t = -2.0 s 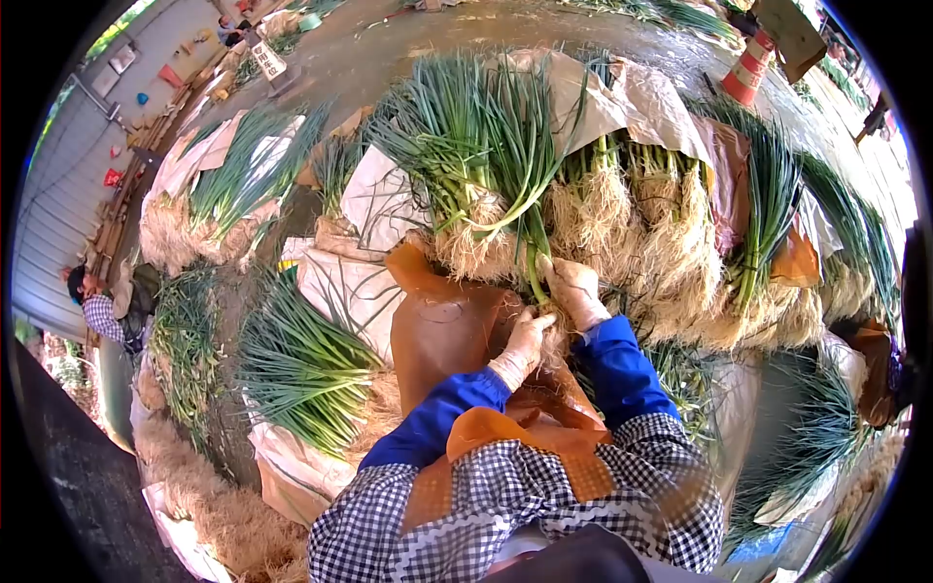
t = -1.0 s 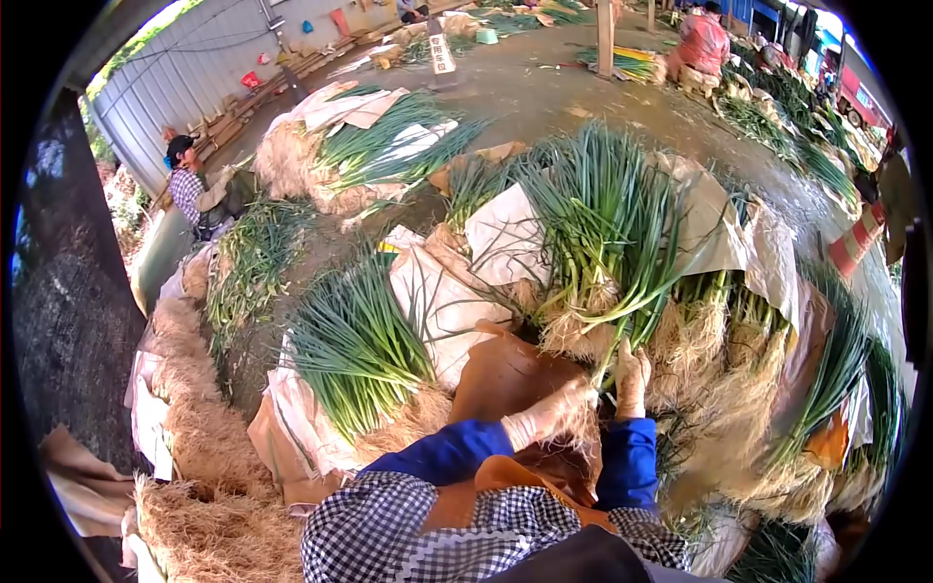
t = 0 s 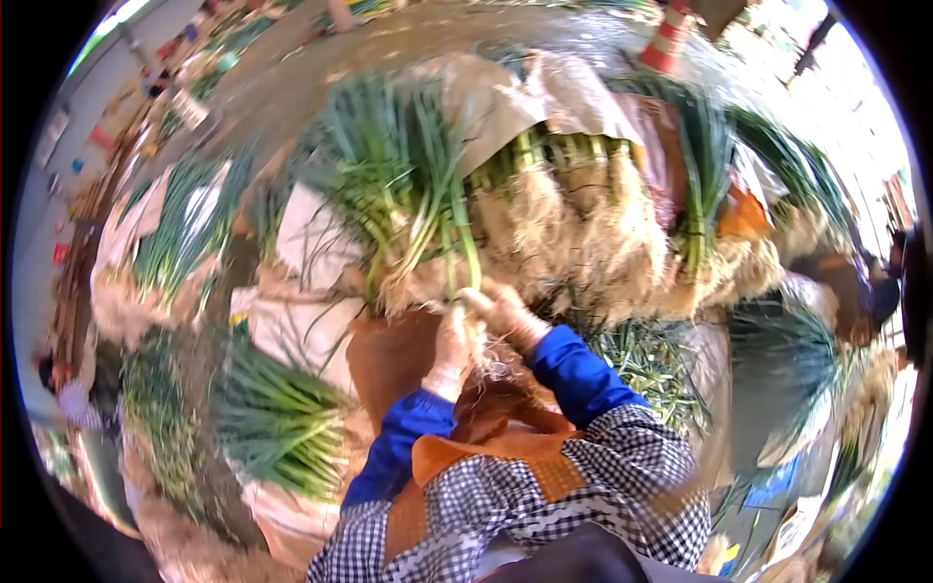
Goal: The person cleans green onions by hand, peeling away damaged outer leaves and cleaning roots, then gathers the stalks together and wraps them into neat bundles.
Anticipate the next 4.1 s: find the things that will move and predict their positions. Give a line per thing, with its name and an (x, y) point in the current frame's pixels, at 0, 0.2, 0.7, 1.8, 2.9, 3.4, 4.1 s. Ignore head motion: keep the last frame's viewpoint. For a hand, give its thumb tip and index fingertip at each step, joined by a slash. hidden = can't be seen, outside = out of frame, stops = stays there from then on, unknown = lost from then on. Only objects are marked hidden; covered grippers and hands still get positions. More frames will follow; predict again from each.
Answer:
bunch of green onions with roots: (458, 240) (475, 246) (462, 240) (472, 271) (481, 295) (479, 295) (469, 288)
single green onion stalk: hidden hidden hidden (529, 288) (593, 375) (603, 274) (435, 310)
left hand: (455, 300)/(473, 304) (469, 301)/(482, 305) (484, 318)/(470, 292) (497, 333)/(499, 328) (493, 347)/(506, 346) (493, 356)/(501, 348) (461, 351)/(482, 344)
right hand: (470, 294)/(467, 292) (484, 313)/(496, 320) (484, 287)/(491, 286) (555, 361)/(566, 365) (642, 387)/(644, 383) (666, 148)/(643, 137) (478, 381)/(464, 363)

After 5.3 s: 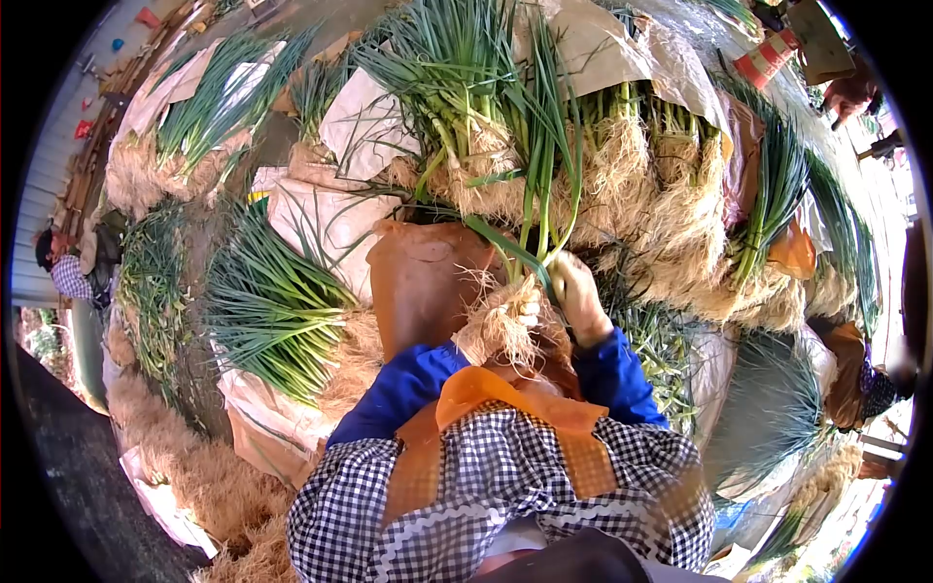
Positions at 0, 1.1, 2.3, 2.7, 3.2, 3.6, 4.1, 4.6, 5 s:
bunch of green onions with roots: (539, 219) (524, 214) (516, 211) (516, 202) (305, 50) (418, 187) (414, 201) (467, 234) (461, 226)
single green onion stalk: (513, 251) (476, 240) (470, 232) (466, 230) (263, 43) (393, 220) (385, 229) (420, 251) (410, 262)
small clump of green onions: hidden hidden hidden hidden (476, 86) (533, 173) hidden hidden hidden
leafy green onion stalks: hidden hidden hidden hidden hidden hidden (465, 93) (483, 193) (474, 200)
left hand: (519, 281)/(531, 289) (538, 293)/(547, 293) (525, 276)/(539, 275) (515, 261)/(533, 263) (327, 108)/(344, 88) (464, 218)/(466, 214) (457, 226)/(465, 223) (527, 275)/(530, 267) (515, 272)/(516, 265)
right hand: (552, 260)/(545, 257) (530, 255)/(529, 254) (535, 220)/(530, 219) (569, 322)/(568, 317) (482, 122)/(492, 118) (581, 259)/(578, 259) (460, 131)/(480, 126) (545, 248)/(559, 261) (563, 277)/(576, 256)

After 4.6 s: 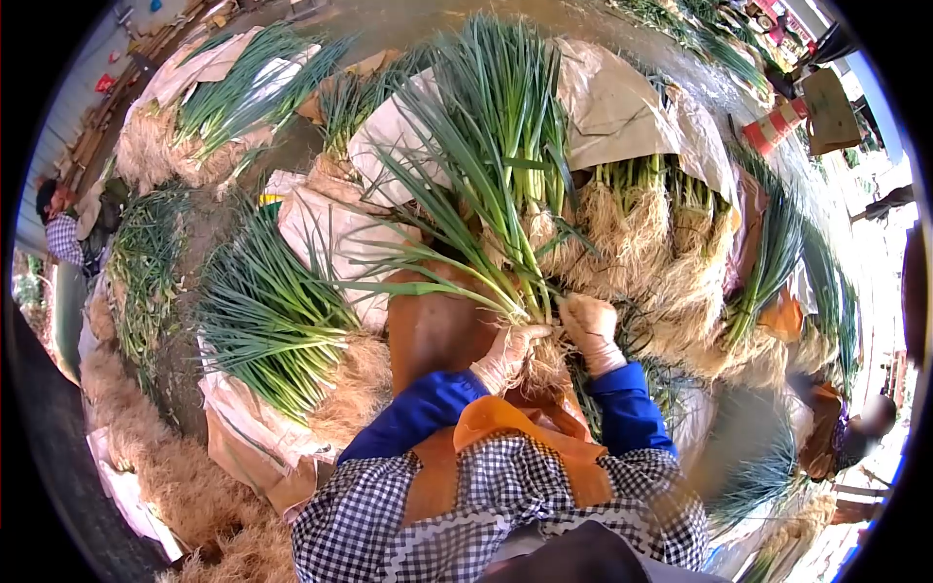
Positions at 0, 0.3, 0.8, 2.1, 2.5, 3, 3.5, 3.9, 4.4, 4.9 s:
bunch of green onions with roots: (493, 277) (490, 270) (483, 265) (459, 263) (461, 265) (466, 270) (464, 272) (456, 269) (461, 269) (467, 267)
single green onion stalk: (445, 287) (435, 297) (425, 296) (409, 290) (416, 294) (419, 295) (416, 296) (408, 296) (417, 299) (418, 294)
leafy green onion stalks: (513, 240) (506, 246) (494, 244) (467, 241) (469, 243) (472, 249) (470, 253) (464, 249) (472, 252) (474, 252)
left hand: (545, 323)/(548, 316) (536, 320)/(536, 313) (525, 314)/(528, 302) (499, 311)/(507, 310) (513, 330)/(510, 308) (515, 324)/(511, 306) (510, 320)/(507, 303) (504, 318)/(500, 300) (512, 326)/(509, 316) (504, 314)/(509, 311)
right hand: (565, 300)/(576, 313) (579, 329)/(591, 310) (587, 321)/(575, 323) (579, 325)/(575, 334) (486, 303)/(500, 300) (499, 308)/(499, 292) (559, 348)/(567, 351) (532, 345)/(526, 343) (508, 314)/(503, 304) (527, 315)/(523, 315)

